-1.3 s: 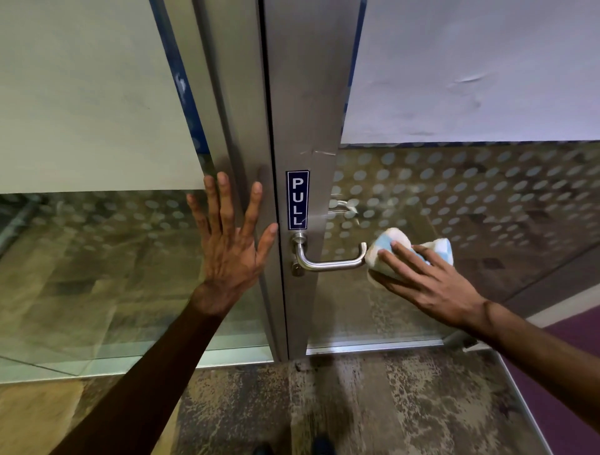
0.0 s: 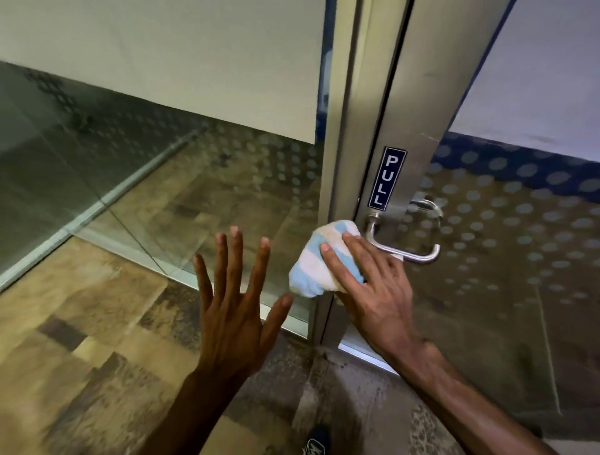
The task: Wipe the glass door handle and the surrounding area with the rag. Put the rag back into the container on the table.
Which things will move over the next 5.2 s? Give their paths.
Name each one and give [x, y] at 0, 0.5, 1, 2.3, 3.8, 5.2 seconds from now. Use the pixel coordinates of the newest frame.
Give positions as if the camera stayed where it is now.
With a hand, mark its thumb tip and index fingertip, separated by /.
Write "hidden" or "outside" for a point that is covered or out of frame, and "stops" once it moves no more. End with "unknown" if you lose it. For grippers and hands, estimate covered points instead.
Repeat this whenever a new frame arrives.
blue and white striped rag: [328, 258] [209, 338] outside hidden hidden hidden
left hand: [286, 285]/[258, 238] [145, 427]/[98, 372] outside unknown
right hand: [339, 278]/[332, 243] [231, 370]/[204, 325] outside unknown

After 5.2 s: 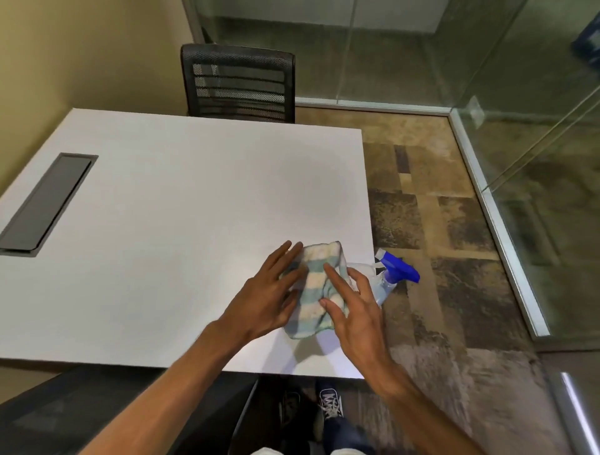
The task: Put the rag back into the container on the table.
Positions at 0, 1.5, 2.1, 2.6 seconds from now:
left hand: [299, 293]/[305, 268] [292, 297]/[295, 296] [303, 293]/[300, 292] [300, 291]/[306, 279]
right hand: [326, 298]/[328, 265] [331, 304]/[330, 286] [303, 317]/[312, 317] [318, 315]/[315, 308]

